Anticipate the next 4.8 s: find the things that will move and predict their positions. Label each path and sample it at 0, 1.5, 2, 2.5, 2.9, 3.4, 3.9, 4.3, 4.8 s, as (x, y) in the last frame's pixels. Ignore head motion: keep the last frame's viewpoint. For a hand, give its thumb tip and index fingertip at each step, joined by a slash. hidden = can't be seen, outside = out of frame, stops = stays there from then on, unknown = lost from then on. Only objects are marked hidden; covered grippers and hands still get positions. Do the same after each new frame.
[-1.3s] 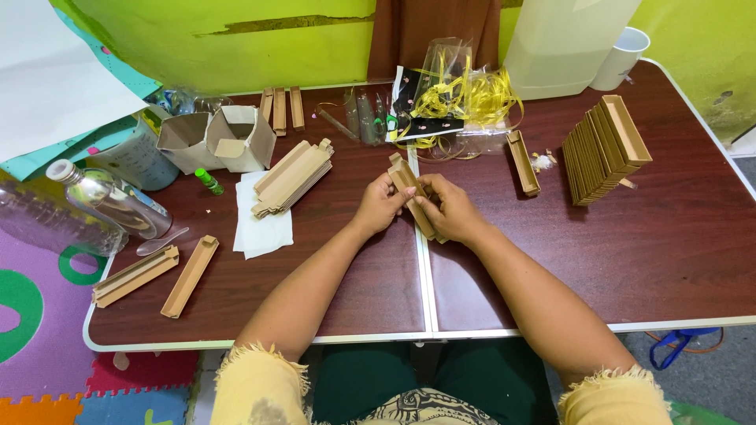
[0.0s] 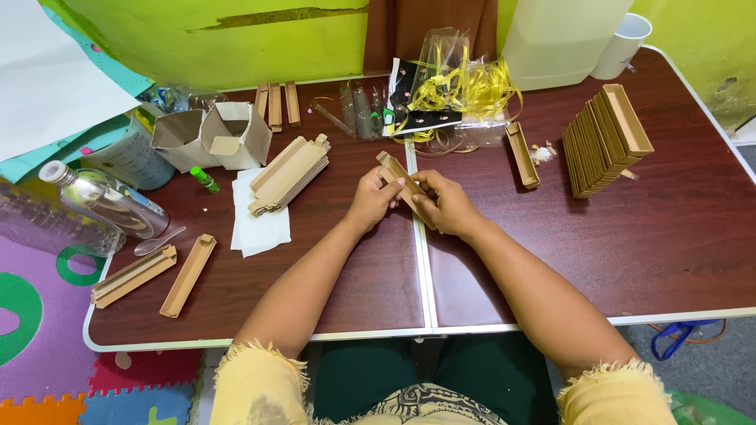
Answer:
left hand: (404, 179)/(402, 177) (389, 169)/(385, 159) (388, 169)/(383, 158) (384, 175)/(388, 159) (382, 175)/(387, 162) (384, 176)/(386, 163) (387, 181)/(389, 167) (397, 186)/(400, 167) (399, 187)/(402, 167)
right hand: (417, 195)/(411, 177) (420, 198)/(414, 181) (421, 194)/(412, 178) (416, 196)/(407, 180) (416, 198)/(407, 186) (410, 205)/(409, 184) (410, 201)/(409, 186) (417, 194)/(416, 189) (422, 193)/(420, 189)

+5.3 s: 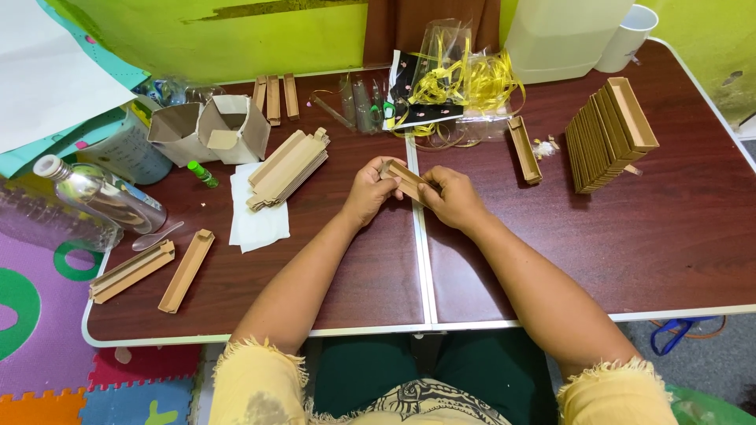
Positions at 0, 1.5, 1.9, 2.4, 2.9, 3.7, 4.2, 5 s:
narrow brown cardboard tray: (413, 188) (411, 186) (410, 186) (410, 186) (409, 178) (393, 168) (380, 158) (384, 160)
left hand: (400, 181)/(403, 162) (388, 166)/(393, 158) (387, 169)/(392, 157) (386, 171)/(390, 158) (395, 170)/(395, 151) (394, 169)/(397, 157) (379, 156)/(381, 145) (387, 163)/(388, 151)
right hand: (424, 186)/(422, 182) (424, 192)/(423, 182) (424, 193)/(423, 184) (413, 205)/(413, 182) (418, 190)/(415, 177) (416, 189)/(417, 175) (420, 185)/(427, 173) (427, 183)/(431, 171)

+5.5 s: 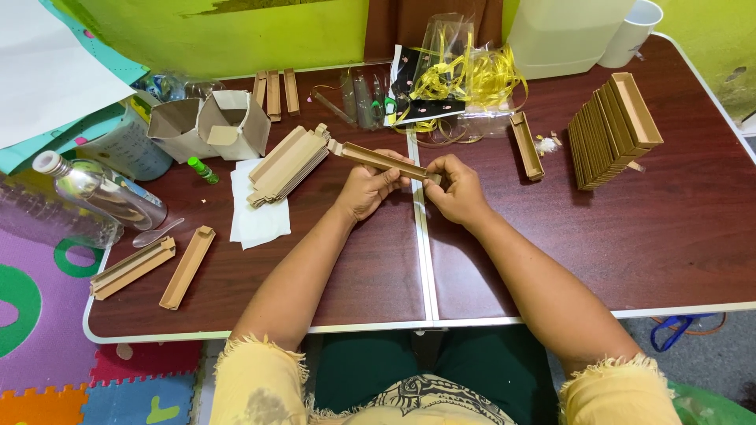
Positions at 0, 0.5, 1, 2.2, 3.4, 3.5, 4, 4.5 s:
right hand: (427, 183)/(429, 171) (427, 181)/(427, 174) (426, 183)/(427, 176) (421, 182)/(427, 162) (418, 185)/(417, 183) (419, 184)/(417, 182) (416, 187)/(414, 183) (416, 189)/(415, 188)

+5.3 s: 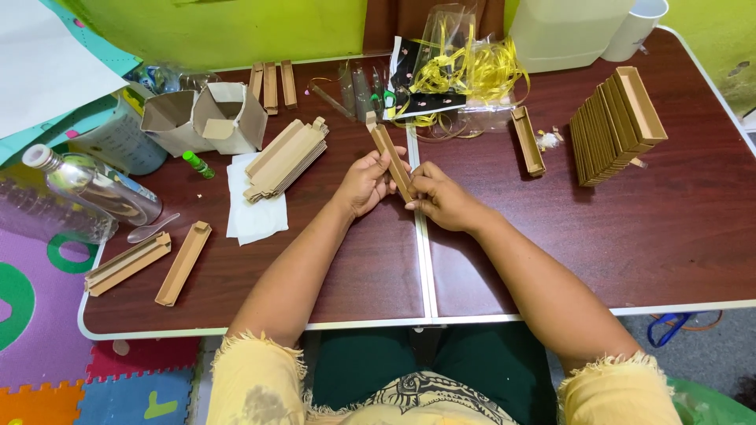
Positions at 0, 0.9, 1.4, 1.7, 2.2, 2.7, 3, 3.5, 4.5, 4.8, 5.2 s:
narrow brown cardboard tray: (393, 164) (413, 203) (409, 206) (408, 211) (403, 209) (396, 208) stops
left hand: (389, 148)/(403, 150) (418, 176)/(426, 182) (415, 176)/(423, 184) (414, 173)/(422, 182) (410, 172)/(420, 182) (411, 172)/(421, 178) (407, 167)/(418, 179) (405, 165)/(414, 174) (417, 177)/(422, 186) stops
right hand: (409, 205)/(415, 200) (424, 173)/(422, 161) (421, 177)/(421, 162) (417, 178)/(417, 167) (417, 182)/(430, 142) (421, 173)/(420, 166) (424, 169)/(421, 168) (424, 170)/(417, 172) (424, 180)/(422, 176) (426, 177)/(421, 169) (426, 178)/(419, 165)

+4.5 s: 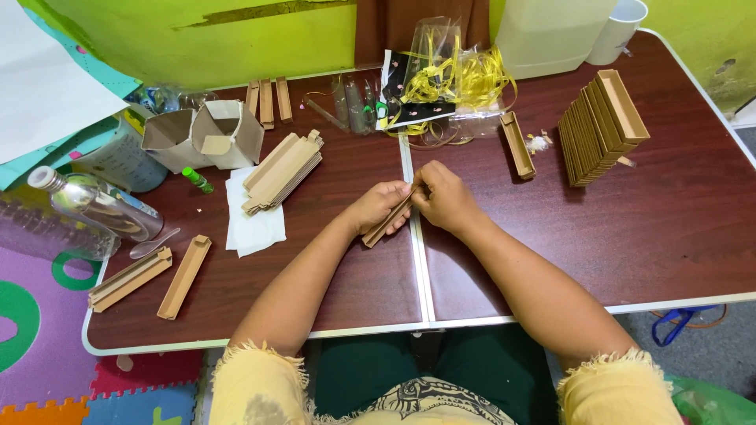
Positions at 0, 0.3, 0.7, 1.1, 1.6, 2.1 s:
narrow brown cardboard tray: (391, 216) (391, 214) (390, 213) (391, 213) (399, 198) (397, 189)
left hand: (411, 187)/(417, 195) (410, 186)/(416, 195) (410, 185)/(413, 197) (411, 189)/(415, 196) (403, 187)/(409, 186) (391, 175)/(399, 177)
right hand: (418, 189)/(416, 186) (420, 186)/(414, 179) (419, 187)/(412, 175) (421, 186)/(412, 184) (428, 176)/(422, 169) (424, 184)/(420, 168)

